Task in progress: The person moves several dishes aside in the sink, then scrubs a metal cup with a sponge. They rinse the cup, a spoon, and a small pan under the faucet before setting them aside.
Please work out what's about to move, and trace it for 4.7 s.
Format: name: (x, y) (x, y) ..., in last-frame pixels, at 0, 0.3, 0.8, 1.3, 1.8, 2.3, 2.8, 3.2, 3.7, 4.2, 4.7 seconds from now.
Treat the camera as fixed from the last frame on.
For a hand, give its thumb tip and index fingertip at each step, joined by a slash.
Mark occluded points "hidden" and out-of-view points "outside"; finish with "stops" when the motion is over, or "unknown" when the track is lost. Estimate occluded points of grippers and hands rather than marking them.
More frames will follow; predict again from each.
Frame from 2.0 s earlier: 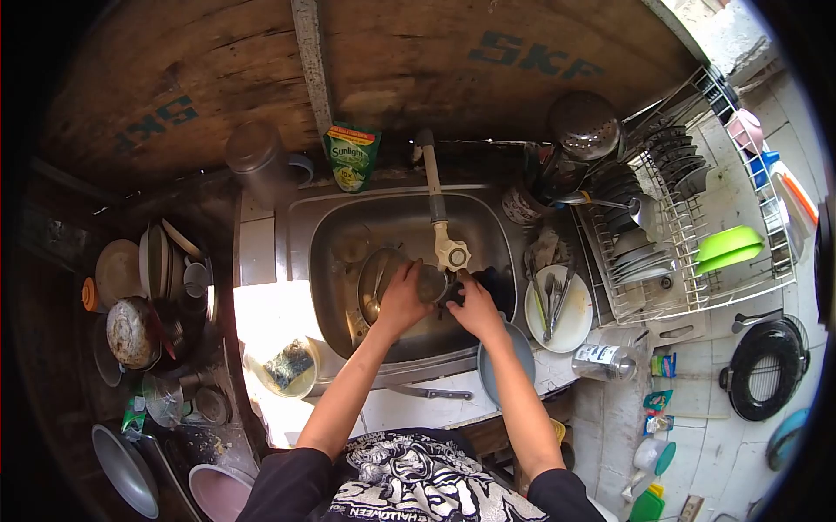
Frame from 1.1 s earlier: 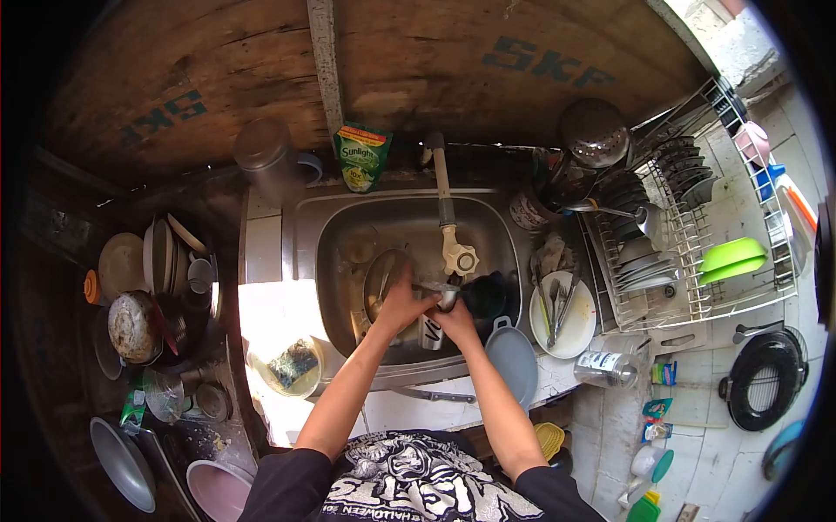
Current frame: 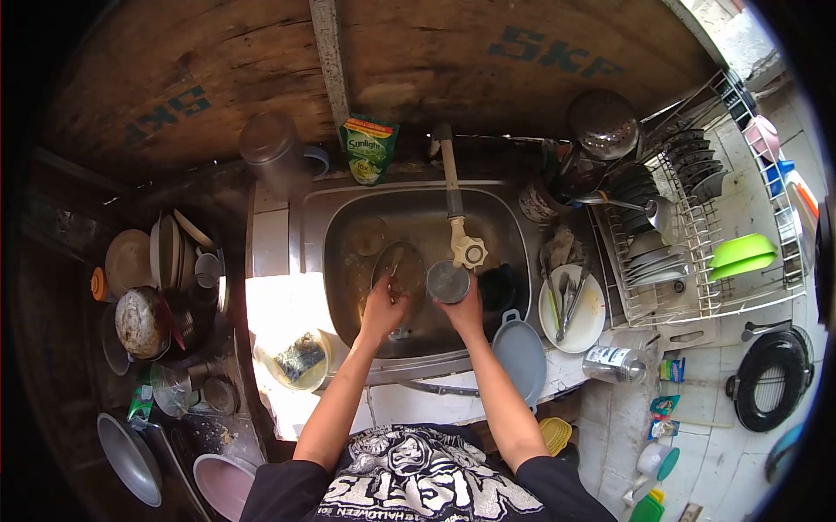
metal cup with blue Vilo lettering: (447, 284) (446, 283) (448, 294) (443, 310) (430, 331) (399, 339) (399, 346) (415, 379) (447, 328) (443, 282) (440, 290)
left hand: (404, 295)/(391, 270) (401, 298)/(387, 273) (423, 346)/(420, 321) (367, 359)/(366, 337) (389, 368)/(386, 348) (389, 375)/(366, 342) (394, 383)/(364, 339) (398, 413)/(375, 356) (384, 417)/(352, 386) (373, 432)/(351, 416) (374, 438)/(356, 423)
right hand: (435, 299)/(462, 269) (434, 296)/(463, 268) (439, 297)/(459, 276) (451, 288)/(439, 297) (437, 318)/(430, 321) (400, 332)/(412, 318) (398, 343)/(410, 327) (444, 377)/(452, 342) (455, 330)/(468, 291) (441, 286)/(447, 266) (439, 295)/(447, 276)

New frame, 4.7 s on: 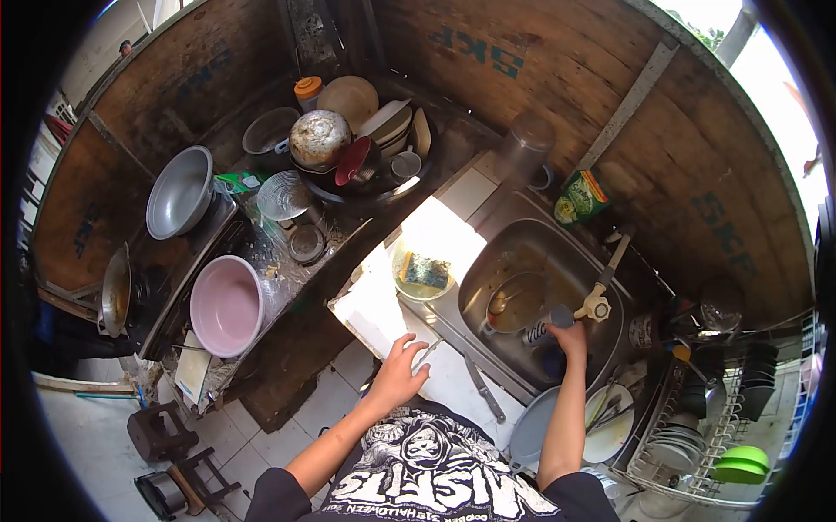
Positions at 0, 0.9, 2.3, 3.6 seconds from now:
metal cup with blue Vilo lettering: (549, 325) (539, 334) (510, 326) (481, 326)
left hand: (428, 367)/(426, 345) (431, 371)/(429, 352) (430, 367)/(428, 348) (478, 369)/(454, 314)
right hand: (547, 326)/(559, 321) (537, 339)/(556, 319) (503, 334)/(532, 303) (516, 312)/(524, 299)

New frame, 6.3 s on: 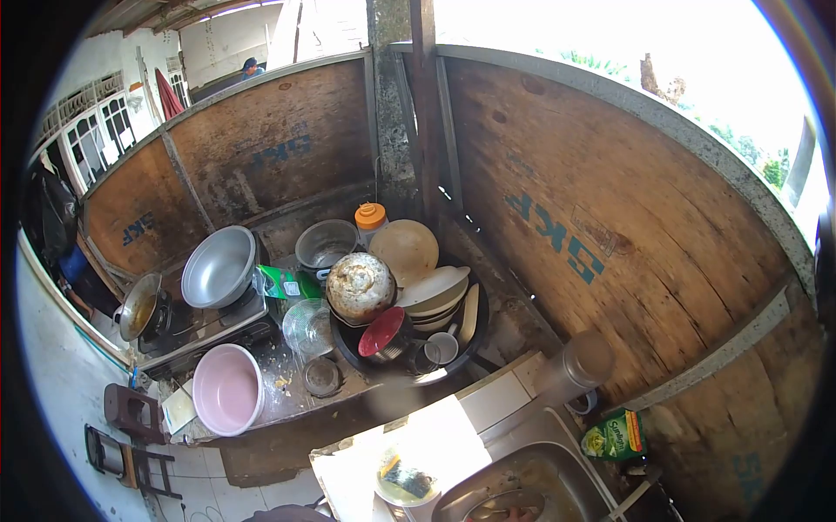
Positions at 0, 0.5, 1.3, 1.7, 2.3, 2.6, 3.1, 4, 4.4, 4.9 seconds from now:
metal spoon: hidden (514, 501) outside outside outside outside outside outside (485, 520) outside

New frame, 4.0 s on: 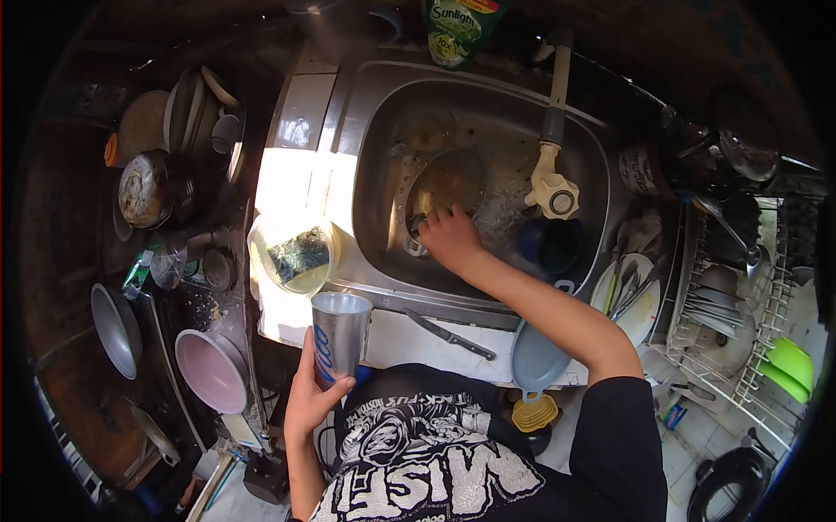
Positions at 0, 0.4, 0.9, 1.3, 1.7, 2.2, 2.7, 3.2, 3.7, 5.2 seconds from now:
metal cup with blue Vilo lettering: (340, 338) (343, 340) (346, 339) (360, 332) (387, 339) (383, 342) (382, 342) (371, 348) (366, 356) (364, 352)
metal spoon: (417, 234) (424, 221) (431, 231) (451, 194) (431, 220) (422, 222) (424, 223) (455, 208) (452, 198) (459, 206)
left hand: (354, 382)/(314, 327) (356, 382)/(313, 330) (360, 383)/(316, 334) (376, 378)/(337, 327) (397, 383)/(359, 330) (395, 385)/(356, 333) (392, 384)/(356, 332) (388, 391)/(346, 339) (383, 398)/(342, 350) (384, 393)/(344, 347)
right hand: (435, 234)/(434, 228) (442, 233)/(441, 230) (450, 233)/(446, 230) (478, 197)/(472, 194) (453, 228)/(446, 226) (444, 222)/(441, 220) (443, 231)/(443, 231) (471, 208)/(469, 204) (463, 212)/(467, 207) (469, 216)/(473, 212)

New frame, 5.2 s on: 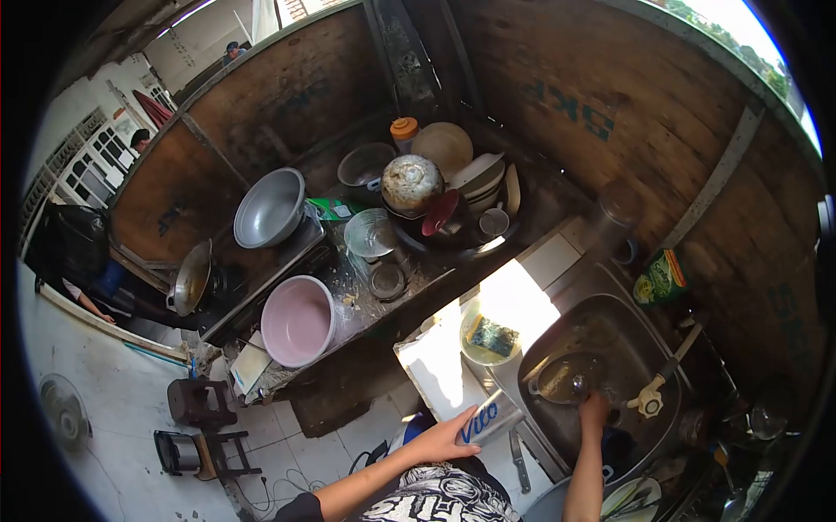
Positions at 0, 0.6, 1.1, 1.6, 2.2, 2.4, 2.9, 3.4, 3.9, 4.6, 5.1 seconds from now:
metal cup with blue Vilo lettering: (489, 419) (542, 427) (558, 405) (546, 393) (552, 387) (555, 383) (557, 381) (559, 376) (570, 359) (567, 343) (565, 335)
metal spoon: (581, 388) (585, 393) (601, 404) hidden hidden hidden hidden hidden hidden hidden hidden
small gray oval pan with handles: (570, 378) (570, 378) (570, 378) (582, 380) (598, 408) (608, 409) (606, 409) (585, 401) (565, 383) hidden hidden
left hand: (478, 451)/(473, 408) (519, 453)/(533, 405) (547, 433)/(537, 394) (539, 421)/(528, 388) (547, 416)/(529, 376) (554, 410)/(533, 375) (561, 398)/(542, 373) (552, 395)/(539, 366) (548, 380)/(552, 347) (552, 342)/(546, 332) (552, 338)/(546, 329)
right hand: (582, 397)/(586, 397) (584, 409)/(586, 409) (588, 411)/(598, 409) (578, 397)/(577, 395) (612, 421)/(608, 415) (621, 422)/(616, 418) (618, 426)/(615, 424) (585, 420)/(584, 417) (589, 404)/(590, 404) (596, 358)/(589, 357) (590, 343)/(582, 343)

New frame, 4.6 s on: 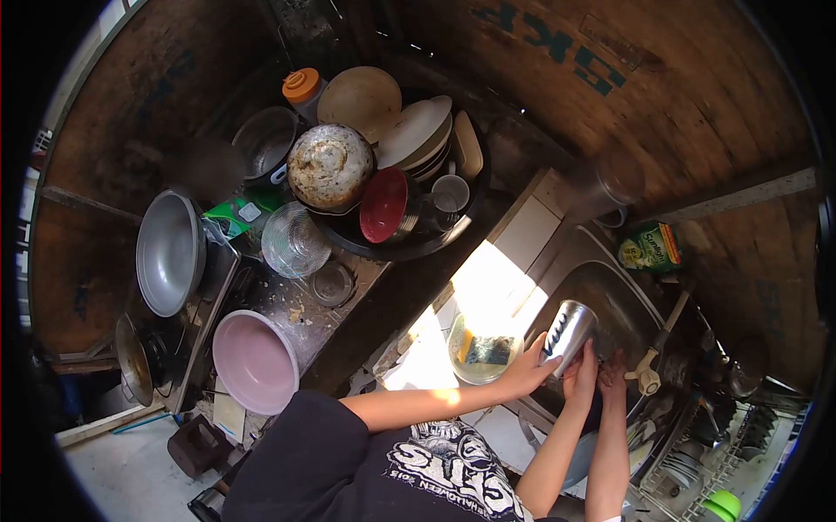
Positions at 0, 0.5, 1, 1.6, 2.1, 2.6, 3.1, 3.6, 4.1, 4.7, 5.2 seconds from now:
metal cup with blue Vilo lettering: (566, 338) (565, 333) (564, 335) (566, 347) (583, 375) (611, 376) (607, 379) (593, 380) (572, 392) (535, 409) (526, 414)
small gray oval pan with handles: hidden hidden hidden hidden (566, 350) (566, 350) (566, 350) (566, 350) (566, 350) (568, 349) (595, 342)
left hand: (561, 359)/(545, 333) (560, 353)/(543, 329) (561, 356)/(542, 332) (556, 375)/(544, 336) (557, 397)/(556, 362) (565, 397)/(565, 363) (579, 395)/(584, 360) (570, 406)/(578, 369) (580, 384)/(571, 390) (537, 411)/(536, 408) (526, 425)/(526, 410)
right hand: (593, 343)/(584, 339) (590, 336)/(580, 332) (670, 293)/(673, 287) (574, 349)/(572, 342) (577, 374)/(605, 373) (594, 377)/(627, 382) (600, 380)/(627, 383) (585, 384)/(605, 382) (598, 395)/(596, 389) (550, 367)/(545, 374) (574, 351)/(569, 352)

